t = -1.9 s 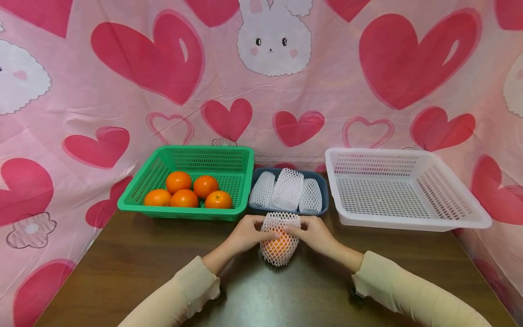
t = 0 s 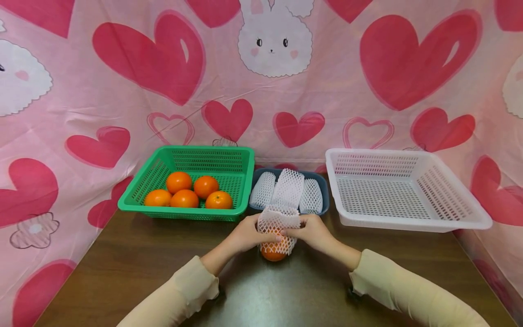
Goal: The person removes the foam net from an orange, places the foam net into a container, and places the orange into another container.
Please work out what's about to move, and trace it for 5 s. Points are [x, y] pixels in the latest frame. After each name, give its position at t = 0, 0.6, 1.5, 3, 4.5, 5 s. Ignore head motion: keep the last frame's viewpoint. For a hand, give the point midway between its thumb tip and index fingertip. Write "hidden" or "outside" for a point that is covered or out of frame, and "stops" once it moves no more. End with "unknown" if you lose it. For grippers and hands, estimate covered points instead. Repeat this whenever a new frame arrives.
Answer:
orange: [274, 246] [270, 248] [269, 246] [269, 246] [233, 221] [220, 185]
white foam net: [278, 230] [277, 226] [276, 182] [279, 191] [281, 187] [281, 187]
left hand: [279, 230] [279, 240] [275, 243] [275, 242] [236, 210] [221, 176]
right hand: [285, 234] [281, 226] [282, 178] [278, 197] [266, 192] [252, 199]

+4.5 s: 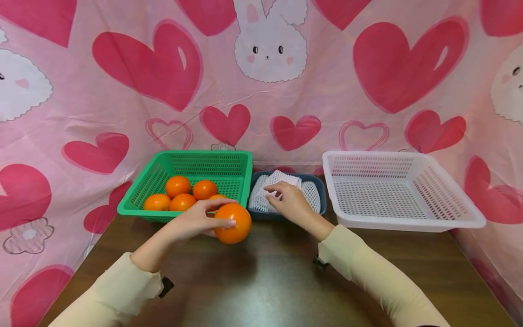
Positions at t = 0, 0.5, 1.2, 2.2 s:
orange: [232, 223] [219, 188] [224, 178] [231, 186]
left hand: [235, 212] [220, 179] [225, 171] [231, 182]
right hand: [264, 195] [250, 202] [243, 205] [242, 205]

